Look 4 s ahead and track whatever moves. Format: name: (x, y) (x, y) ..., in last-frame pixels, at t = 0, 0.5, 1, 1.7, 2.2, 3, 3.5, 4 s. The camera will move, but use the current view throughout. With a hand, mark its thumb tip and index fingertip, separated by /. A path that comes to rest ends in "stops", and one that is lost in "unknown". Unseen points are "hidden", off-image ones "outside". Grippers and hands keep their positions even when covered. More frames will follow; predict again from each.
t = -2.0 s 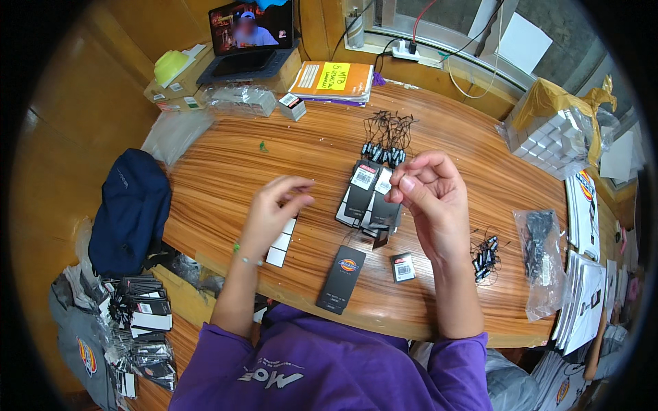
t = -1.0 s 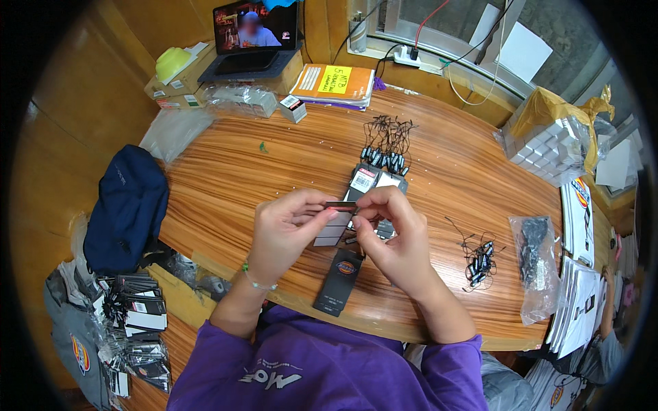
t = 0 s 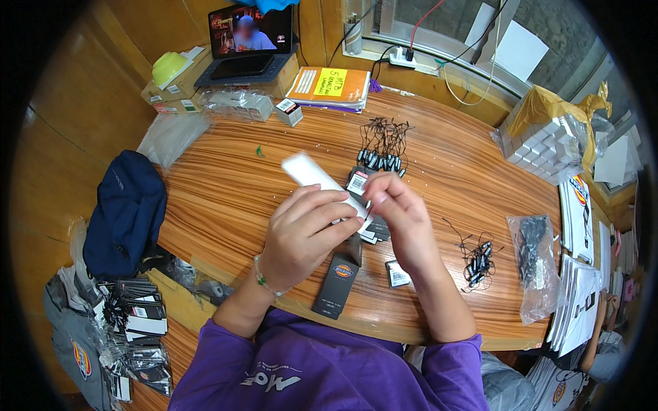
black hang tag with barcode label and cord: (351, 250) (373, 239) (371, 234) (350, 238) (343, 255) (355, 207) (355, 199) (353, 198)
long white strip tag with black border: (322, 186) (346, 220) (346, 220) hidden hidden hidden hidden hidden
left hand: (346, 230)/(354, 218) (341, 229)/(340, 220) (351, 231)/(341, 217) (340, 219)/(333, 217) (338, 232)/(336, 236) (355, 220)/(342, 197) (360, 175)/(361, 164) (349, 186)/(338, 155)
right hand: (375, 192)/(368, 196) (437, 163)/(432, 166) (426, 185)/(415, 183) (361, 224)/(364, 207) (346, 243)/(352, 223) (377, 176)/(358, 190) (411, 99)/(400, 105) (379, 108)/(370, 116)

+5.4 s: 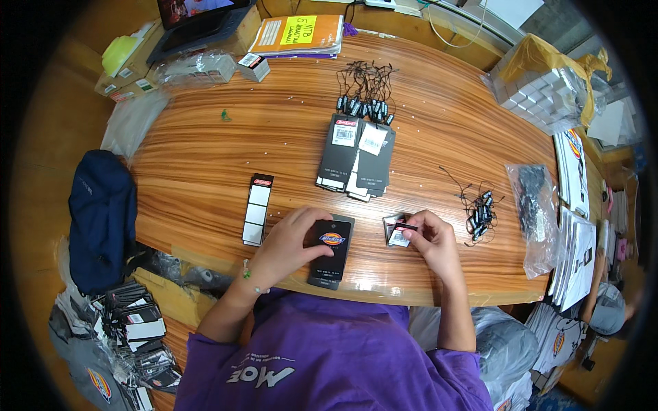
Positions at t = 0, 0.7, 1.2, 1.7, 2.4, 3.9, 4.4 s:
black logo hang tag: (330, 250) (347, 249) (348, 248) (365, 250) (337, 243) (338, 176) (339, 172)
small barcode label: (401, 235) (349, 240) (350, 241) (369, 247) (337, 247) (339, 181) hidden
black cord with plastic seal: hidden hidden (486, 202) (500, 188) (386, 213) hidden hidden
left hand: (330, 251)/(328, 217) (332, 238)/(335, 220) (335, 240)/(336, 224) (358, 243)/(360, 230) (340, 229)/(346, 217) (332, 178)/(331, 160) (333, 179)/(334, 165)
right hand: (403, 235)/(407, 227) (496, 204)/(496, 201) (492, 194)/(495, 190) (521, 187)/(519, 183) (424, 217)/(415, 203) (353, 177)/(366, 180) (349, 170)/(356, 176)

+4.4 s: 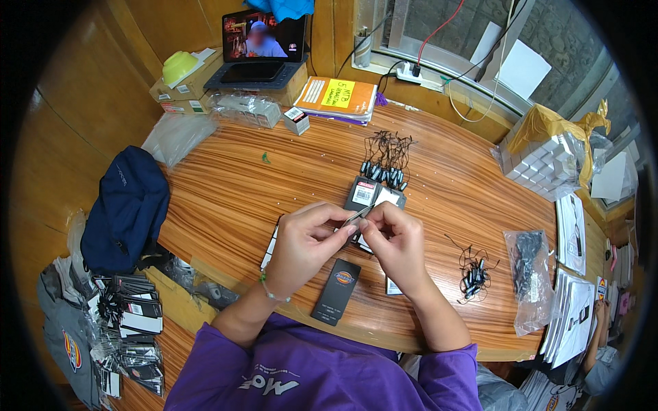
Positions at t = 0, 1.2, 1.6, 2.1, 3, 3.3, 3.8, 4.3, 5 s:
black logo hang tag: (356, 219) (364, 236) (370, 262) (387, 243) (372, 257) (368, 252) (361, 244) (378, 257) (372, 243)
black cord with plastic seal: hidden (394, 215) (385, 225) (405, 236) (375, 252) (379, 242) (387, 225) (394, 209) (390, 205)
long white strip tag with black border: (270, 248) (270, 248) (270, 248) (277, 245) (354, 240) (358, 239) (328, 203) (356, 221) (373, 241)
left hand: (350, 226)/(352, 216) (354, 235)/(359, 222) (344, 240)/(348, 214) (287, 236)/(288, 213) (354, 228)/(355, 216) (359, 232)/(359, 219) (355, 233)/(358, 220) (350, 230)/(349, 223) (372, 241)/(368, 220)
right hand: (363, 222)/(368, 227) (430, 188)/(422, 190) (420, 206)/(417, 185) (429, 224)/(427, 215) (377, 235)/(385, 210) (378, 233)/(384, 213) (374, 224)/(367, 203) (438, 181)/(429, 180) (433, 195)/(424, 193)

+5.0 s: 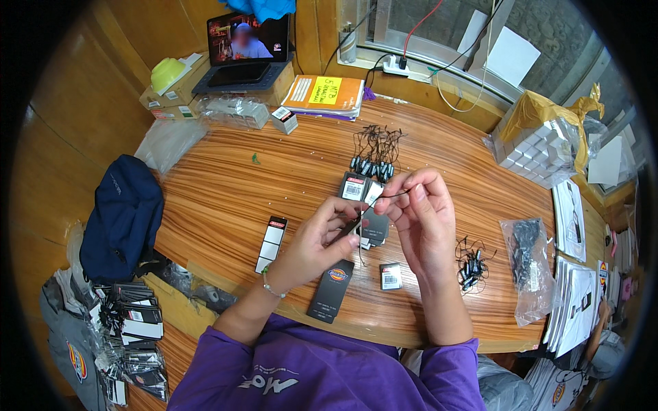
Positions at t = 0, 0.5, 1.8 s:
black logo hang tag: (360, 238) (321, 222) (338, 247)
black cord with plastic seal: (377, 199) (369, 207) (349, 239)
long white strip tag with black border: (359, 236) (333, 207) hidden
left hand: (361, 236)/(357, 215) (333, 222)/(325, 208) (339, 238)/(337, 229)
right hand: (419, 186)/(410, 184) (409, 181)/(402, 180) (356, 241)/(356, 218)

